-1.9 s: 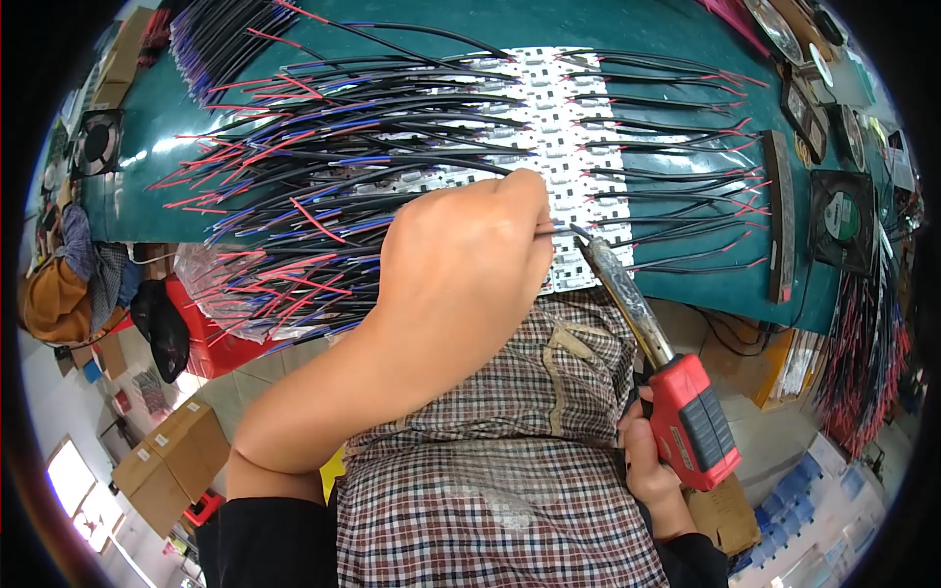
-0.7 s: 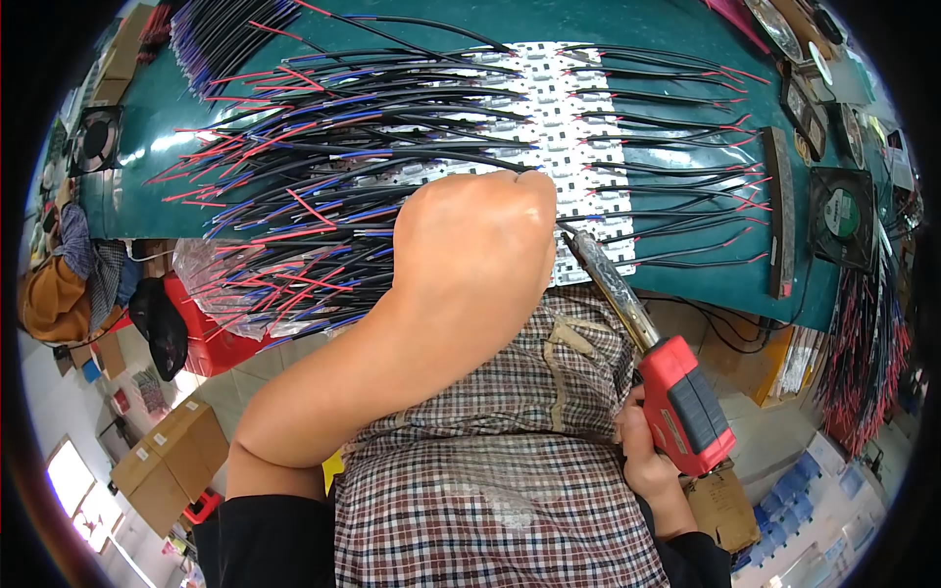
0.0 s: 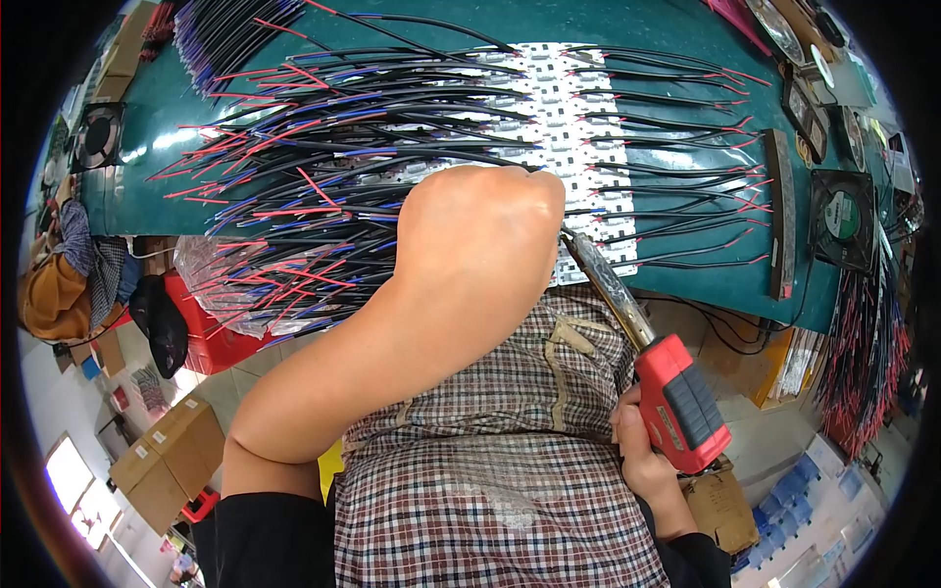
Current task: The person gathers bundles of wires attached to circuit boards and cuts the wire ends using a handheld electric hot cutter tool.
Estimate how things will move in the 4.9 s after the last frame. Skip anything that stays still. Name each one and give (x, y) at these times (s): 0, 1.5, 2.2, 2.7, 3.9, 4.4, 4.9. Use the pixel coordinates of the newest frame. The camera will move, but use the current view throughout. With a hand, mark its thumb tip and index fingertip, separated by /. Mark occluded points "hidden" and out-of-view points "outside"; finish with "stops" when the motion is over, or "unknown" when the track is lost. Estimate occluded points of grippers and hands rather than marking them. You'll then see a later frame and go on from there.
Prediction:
red soldering gun: (668, 372) (671, 391) (663, 388) (662, 389) (663, 395) (656, 388) (671, 391)
left hand: (536, 222)/(522, 221) (538, 248)/(531, 249) (534, 249)/(529, 253) (533, 246)/(527, 245) (545, 247)/(535, 253) stops

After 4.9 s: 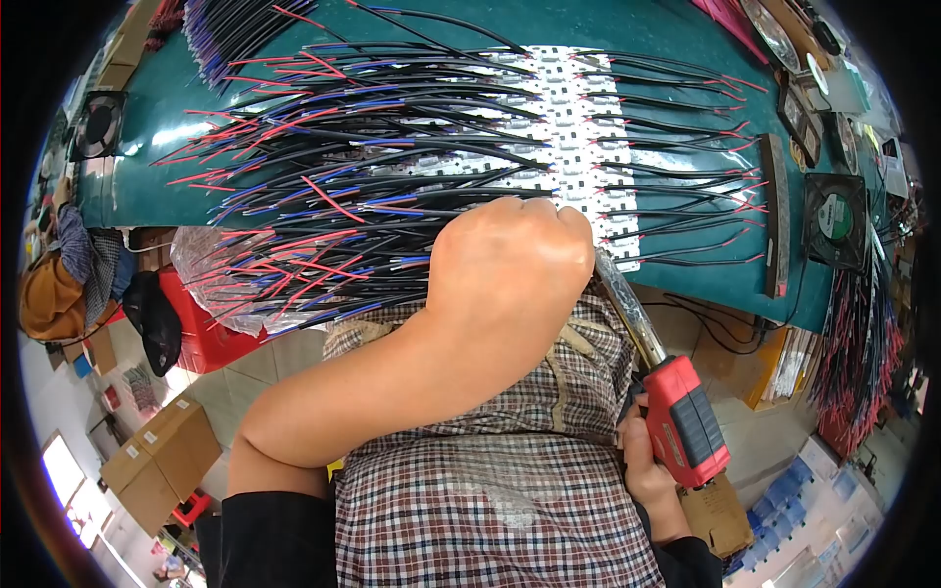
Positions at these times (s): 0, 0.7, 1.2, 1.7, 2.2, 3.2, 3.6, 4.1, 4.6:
red soldering gun: (675, 391) (665, 387) (687, 394) (713, 377) (745, 346) (733, 328) (734, 328) (742, 352) (695, 416)
bundle of black wires with blue tips: hidden hidden hidden hidden hidden (166, 35) (146, 116) (88, 119) (565, 296)
left hand: (555, 249)/(546, 256) (557, 254)/(543, 260) (552, 253)/(541, 268) (549, 252)/(541, 266) (256, 30)/(245, 11) (178, 32)/(183, 29) (144, 94)/(160, 89) (114, 83)/(114, 96) (560, 307)/(550, 281)
right hand: (618, 429)/(627, 413) (613, 424)/(621, 411) (624, 427)/(629, 410) (653, 406)/(658, 399) (698, 373)/(691, 379) (688, 364)/(684, 376) (689, 367)/(685, 377) (690, 389)/(696, 375) (637, 447)/(645, 432)

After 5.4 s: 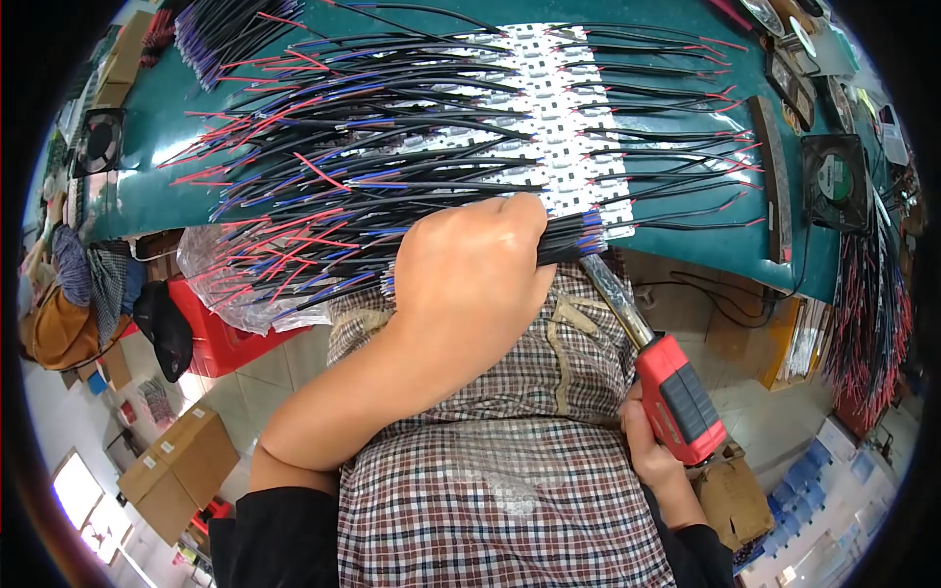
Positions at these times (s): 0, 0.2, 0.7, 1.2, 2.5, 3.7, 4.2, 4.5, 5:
red soldering gun: (666, 370) (667, 371) (672, 378) (667, 376) (674, 376) (685, 377) (749, 347) (788, 333) (815, 336)
white circuit board panel with wires: (503, 140) (503, 140) (503, 140) (503, 140) (503, 140) (503, 140) (503, 140) (465, 134) (442, 138)
bundle of black wires with blue tips: (541, 243) (547, 243) (558, 242) (558, 240) (555, 236) (562, 239) (534, 200) (614, 205) (604, 171)
left hand: (537, 260)/(515, 239) (540, 263)/(516, 245) (542, 262)/(522, 244) (537, 254)/(524, 244) (534, 259)/(520, 241) (541, 260)/(521, 248) (510, 227)/(512, 193) (612, 245)/(602, 160) (595, 211)/(584, 142)
right hand: (617, 410)/(625, 395) (617, 410)/(626, 397) (622, 416)/(629, 401) (618, 416)/(624, 400) (625, 411)/(631, 395) (630, 410)/(633, 396) (696, 375)/(700, 348) (735, 358)/(743, 329) (765, 354)/(773, 332)

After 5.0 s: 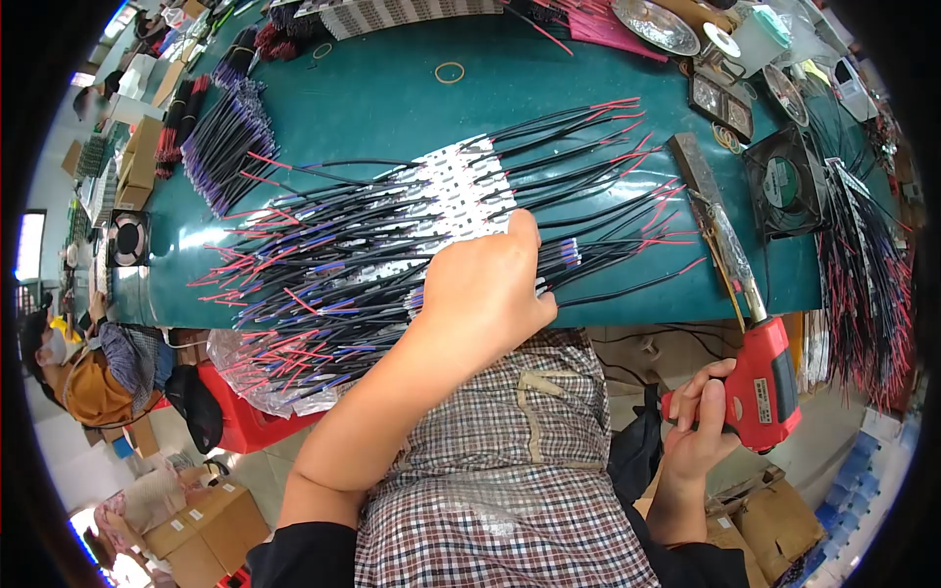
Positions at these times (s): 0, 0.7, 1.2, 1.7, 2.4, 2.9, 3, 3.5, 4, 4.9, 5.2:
red soldering gun: (760, 354) (733, 335) (560, 265) (681, 269) (703, 278) (701, 278) (702, 277) (697, 276) (697, 274) (699, 259) (678, 260)
bundle of black wires with blue tips: (538, 265) (507, 259) (459, 526) (469, 257) (514, 252) (521, 229) (519, 226) (520, 224) (449, 222) (409, 143) (436, 130)
left hand: (537, 298)/(519, 245) (526, 272)/(507, 254) (516, 475)/(534, 436) (462, 279)/(449, 251) (500, 280)/(507, 210) (509, 260)/(501, 207) (508, 255)/(500, 198) (507, 246)/(488, 186) (455, 238)/(418, 192) (421, 145)/(388, 139) (442, 144)/(418, 143)
right hand: (710, 383)/(714, 362) (617, 355)/(674, 287) (481, 347)/(511, 228) (557, 331)/(616, 236) (593, 303)/(658, 234) (592, 306)/(655, 244) (592, 306)/(653, 251) (591, 304)/(649, 253) (591, 303)/(649, 250) (590, 302)/(648, 245) (599, 320)/(631, 259)

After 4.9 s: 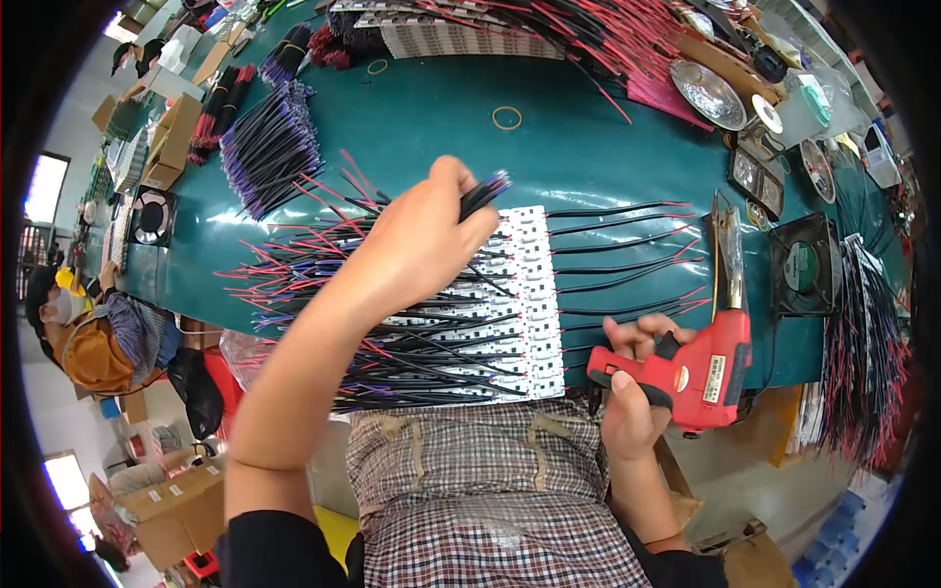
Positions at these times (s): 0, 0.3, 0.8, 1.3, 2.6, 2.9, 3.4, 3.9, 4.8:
red soldering gun: (718, 350) (699, 352) (641, 338) (626, 321) (633, 324) (628, 320) (631, 323) (657, 331) (639, 346)
bundle of black wires with blue tips: (470, 200) (496, 188) (496, 201) (502, 200) (517, 192) (519, 195) (528, 201) (517, 189) (512, 223)
left hand: (483, 206)/(449, 190) (501, 204)/(476, 196) (498, 213)/(479, 204) (495, 213)/(476, 204) (493, 206)/(482, 196) (495, 209)/(485, 199) (494, 214)/(486, 202) (503, 210)/(490, 195) (503, 235)/(489, 216)
right hand: (616, 376)/(675, 330) (623, 396)/(658, 343) (595, 383)/(605, 350) (584, 359)/(589, 349) (582, 370)/(591, 355) (582, 360)/(591, 353) (583, 364)/(592, 357) (603, 376)/(613, 362) (591, 387)/(601, 375)

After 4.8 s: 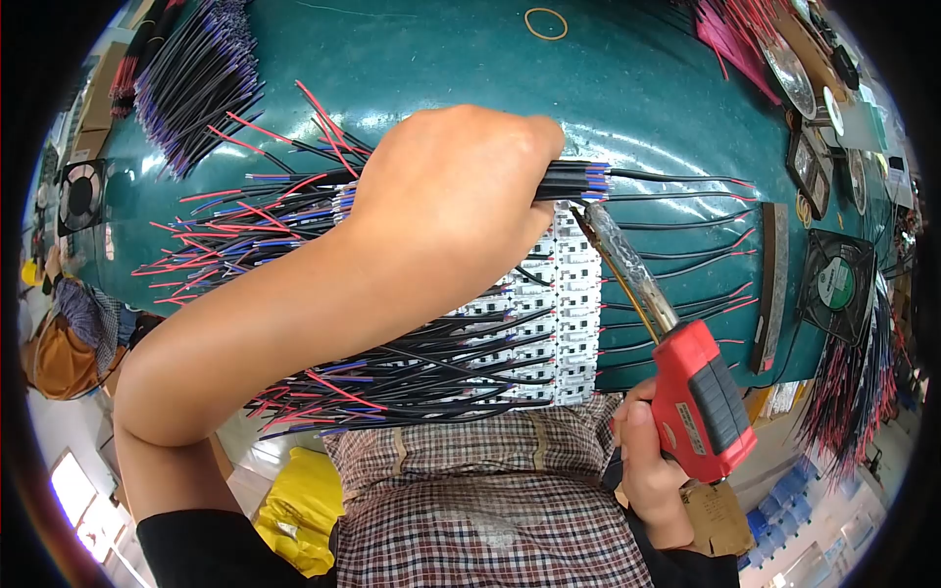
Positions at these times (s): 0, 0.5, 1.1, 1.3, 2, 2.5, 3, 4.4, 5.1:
red soldering gun: (688, 363) (677, 354) (685, 362) (683, 363) (678, 368) (708, 373) (712, 395) (676, 390) (666, 391)
bundle of black wires with blue tips: (553, 181) (562, 183) (574, 179) (572, 174) (586, 182) (583, 159) (580, 195) (579, 211) (580, 212)
left hand: (536, 196)/(517, 167) (530, 198)/(506, 177) (526, 193)/(513, 169) (526, 195)/(513, 168) (528, 194)/(515, 170) (553, 187)/(531, 152) (552, 210)/(542, 181) (535, 227)/(515, 208) (536, 228)/(522, 205)
right hand: (628, 405)/(638, 387) (623, 394)/(626, 390) (630, 405)/(634, 396) (624, 403)/(627, 397) (616, 409)/(621, 400) (643, 409)/(653, 399) (643, 429)/(649, 416) (607, 432)/(616, 419) (602, 433)/(610, 421)

